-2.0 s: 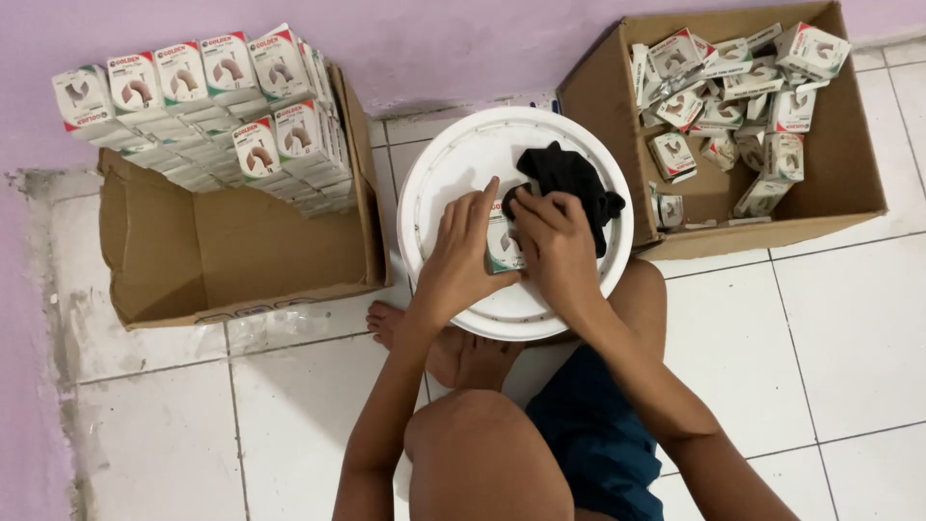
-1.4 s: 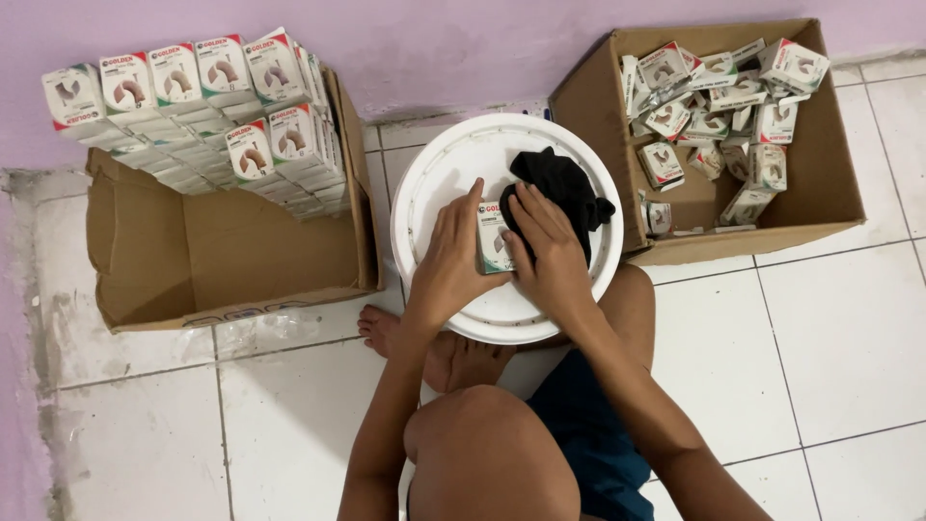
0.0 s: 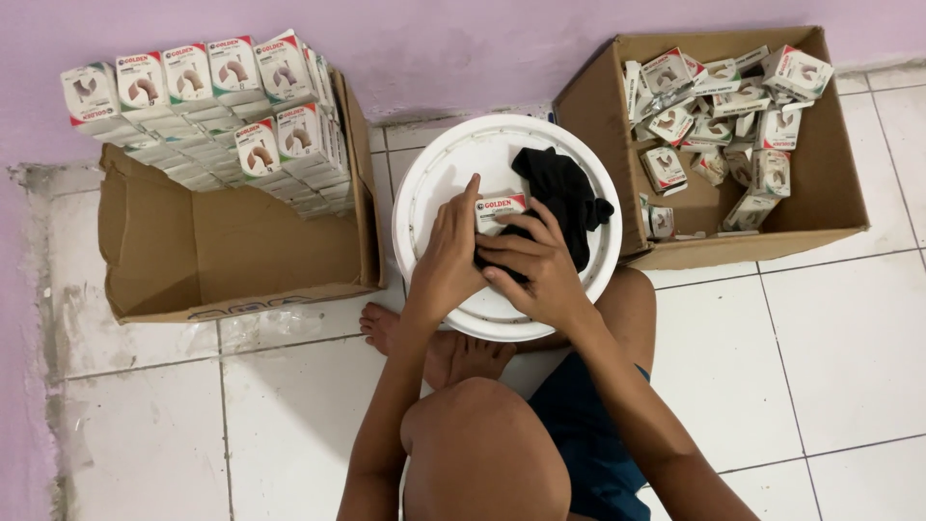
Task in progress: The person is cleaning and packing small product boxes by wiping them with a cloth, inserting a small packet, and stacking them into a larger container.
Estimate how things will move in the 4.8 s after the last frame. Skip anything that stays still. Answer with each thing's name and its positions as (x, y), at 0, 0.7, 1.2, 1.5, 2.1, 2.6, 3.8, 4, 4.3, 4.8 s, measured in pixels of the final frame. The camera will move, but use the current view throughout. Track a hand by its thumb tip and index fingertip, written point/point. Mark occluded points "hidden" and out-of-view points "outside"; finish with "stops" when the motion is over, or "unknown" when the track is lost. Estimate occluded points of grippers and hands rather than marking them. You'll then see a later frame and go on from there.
left hand: (496, 273)/(476, 179) (495, 270)/(481, 181) (517, 269)/(495, 196) (527, 277)/(490, 190) (517, 280)/(471, 179) (509, 281)/(464, 180) (518, 274)/(487, 177) (504, 271)/(478, 181) (506, 274)/(488, 188) (502, 273)/(483, 187)
right hand: (481, 270)/(478, 254) (489, 243)/(505, 196) (515, 233)/(501, 200) (524, 232)/(511, 200) (518, 216)/(491, 201) (518, 235)/(487, 219) (525, 223)/(503, 204) (515, 238)/(489, 225) (526, 219)/(501, 191) (526, 221)/(495, 195)

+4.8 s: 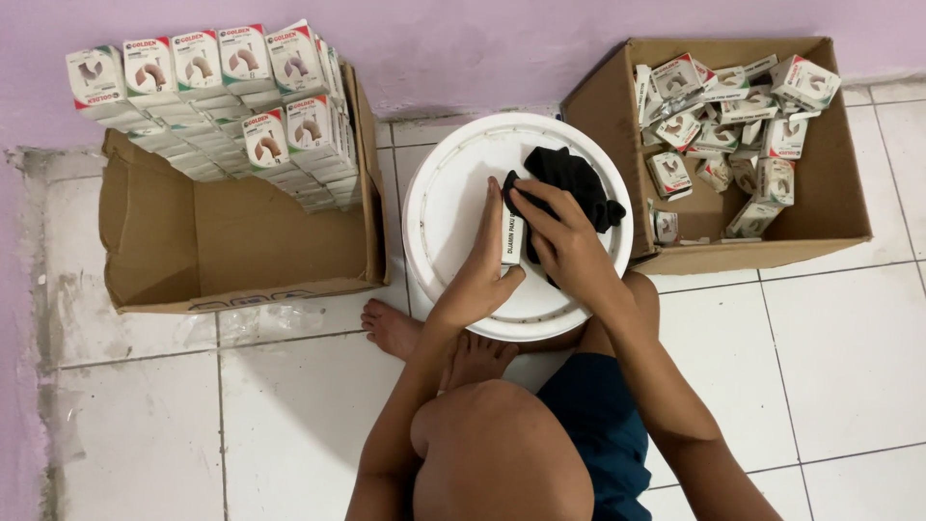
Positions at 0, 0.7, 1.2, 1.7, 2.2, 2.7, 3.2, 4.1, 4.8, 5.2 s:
left hand: (513, 273)/(497, 184) (513, 272)/(500, 185) (513, 274)/(502, 184) (514, 273)/(504, 185) (513, 274)/(505, 185) (510, 275)/(503, 185) (516, 272)/(505, 185) (519, 268)/(491, 174) (514, 268)/(484, 194) (508, 266)/(489, 202)
right hand: (541, 220)/(511, 193) (537, 206)/(519, 182) (544, 224)/(513, 204) (534, 222)/(503, 206) (537, 216)/(509, 198) (522, 247)/(496, 233) (534, 229)/(507, 203) (528, 256)/(500, 252) (504, 254)/(499, 199) (493, 248)/(509, 193)

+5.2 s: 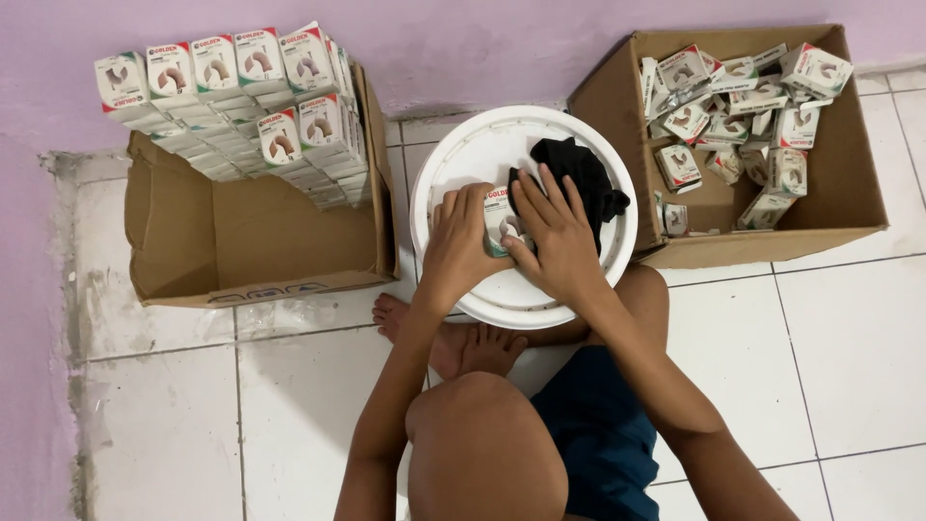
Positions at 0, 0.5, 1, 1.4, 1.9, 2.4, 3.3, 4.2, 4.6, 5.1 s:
small white product box: (501, 221) (503, 223) (504, 225) (506, 221) (503, 223) (506, 223) (502, 219) (521, 211) (512, 219) (511, 224)
black cloth: (574, 187) (576, 188) (573, 187) (573, 187) (572, 187) (570, 197) (565, 199) (569, 194) (564, 207) (564, 207)
left hand: (513, 256)/(493, 193) (512, 260)/(497, 192) (510, 257)/(496, 198) (513, 258)/(497, 197) (510, 256)/(493, 189) (510, 262)/(482, 172) (507, 270)/(503, 185) (524, 257)/(523, 161) (526, 260)/(523, 180) (517, 258)/(526, 187)
right hand: (497, 238)/(512, 183) (501, 243)/(511, 191) (496, 243)/(503, 198) (507, 231)/(524, 185) (496, 241)/(508, 192) (484, 265)/(484, 218) (494, 239)/(527, 182) (516, 235)/(545, 164) (704, 146)/(639, 156) (704, 317)/(715, 304)

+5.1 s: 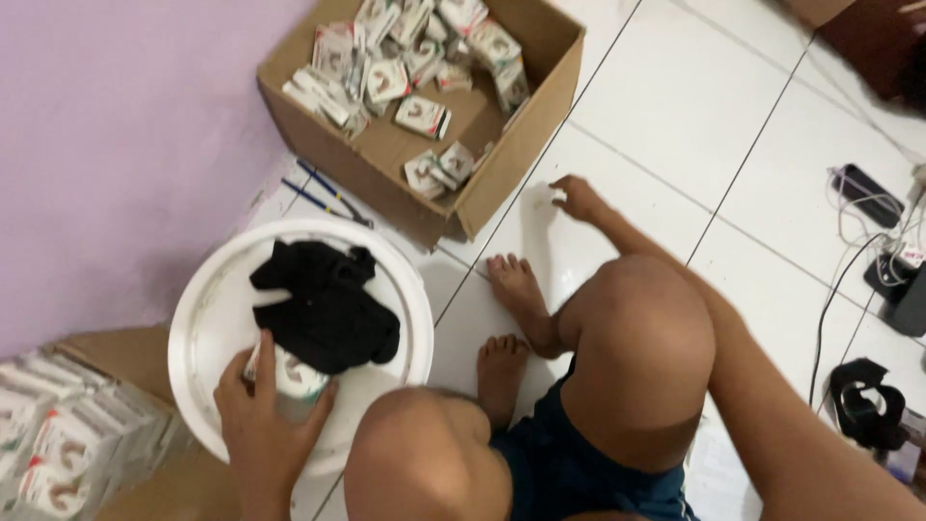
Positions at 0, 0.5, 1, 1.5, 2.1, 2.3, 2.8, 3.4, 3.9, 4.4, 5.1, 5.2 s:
small white product box: (289, 372) (288, 365) (287, 363) (288, 361) (286, 365) (285, 373) (282, 374) (262, 337) (253, 352) (246, 347) (252, 346) (252, 357)
black cloth: (324, 307) (324, 307) (324, 307) (324, 307) (324, 307) (324, 307) (325, 301) (317, 284) stops
left hand: (330, 383)/(265, 334) (329, 376)/(263, 327) (330, 376)/(263, 325) (329, 375)/(264, 325) (327, 378)/(259, 328) (328, 381)/(260, 330) (329, 380)/(258, 332) (310, 367)/(197, 318) (298, 374)/(169, 336) stops
right hand: (551, 201)/(548, 183) (540, 207)/(546, 210) (540, 209)/(541, 207) (545, 216)/(545, 218) (624, 75)/(605, 68) (510, 108)/(493, 112) (278, 375)/(274, 363) (289, 367)/(272, 374) (273, 384)/(238, 374) (291, 406)/(250, 398) (297, 401)/(244, 380) (285, 389)/(229, 358)

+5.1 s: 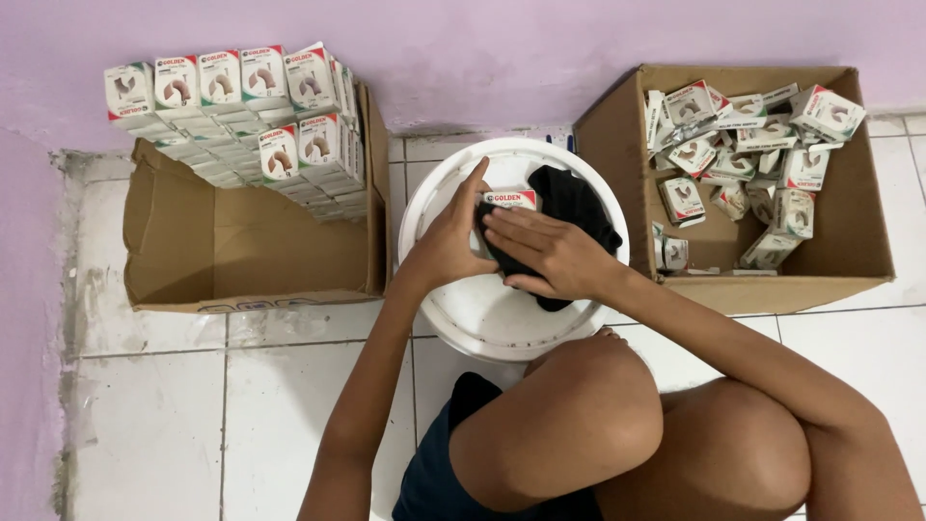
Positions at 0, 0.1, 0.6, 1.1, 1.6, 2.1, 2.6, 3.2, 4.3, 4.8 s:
small white product box: (508, 221) (501, 227) (504, 226) (505, 225) (506, 221) (496, 201) (509, 227) (500, 206) stops
left hand: (499, 268)/(484, 160) (506, 271)/(485, 160) (511, 273)/(503, 190) (511, 271)/(502, 197) (511, 265)/(497, 188) (520, 242)/(472, 164) (530, 268)/(507, 190) (515, 230)/(489, 168) (510, 232)/(498, 171) (517, 244)/(495, 166)
right hand: (500, 283)/(487, 235) (500, 267)/(496, 214) (526, 246)/(530, 198) (543, 222)/(531, 187) (546, 232)/(528, 204) (540, 206)/(526, 172) (568, 202)/(549, 174) (543, 223)/(529, 204) (535, 211)/(536, 172) (549, 218)/(540, 175)

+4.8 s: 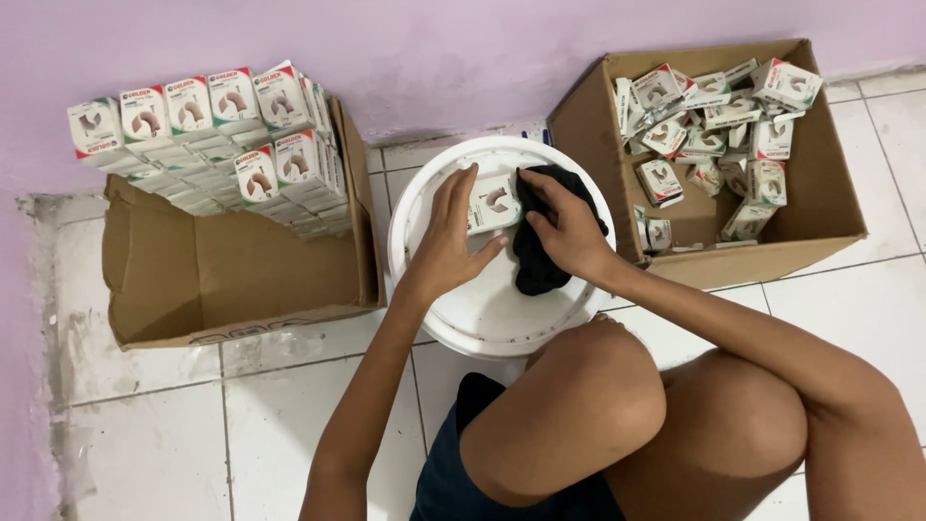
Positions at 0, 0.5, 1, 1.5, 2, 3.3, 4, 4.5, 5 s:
small white product box: (491, 204) (483, 210) (483, 211) (478, 207) (480, 207) (472, 216) (470, 217) (480, 207) (478, 207)
black cloth: (556, 226) (547, 220) (549, 218) (551, 222) (544, 224) (535, 220) (535, 217) stops
left hand: (506, 242)/(476, 166) (489, 245)/(464, 163) (487, 245)/(461, 162) (497, 228)/(454, 160) (496, 247)/(458, 168) (485, 235)/(485, 178) (476, 237)/(477, 191) (485, 224)/(484, 182) (480, 216)/(472, 184)
right hand: (534, 213)/(521, 171) (479, 255)/(483, 187) (478, 260)/(488, 186) (510, 239)/(505, 177) (503, 256)/(471, 246) (496, 242)/(469, 214) (490, 228)/(468, 202) (519, 211)/(494, 181) (521, 217)/(491, 181)

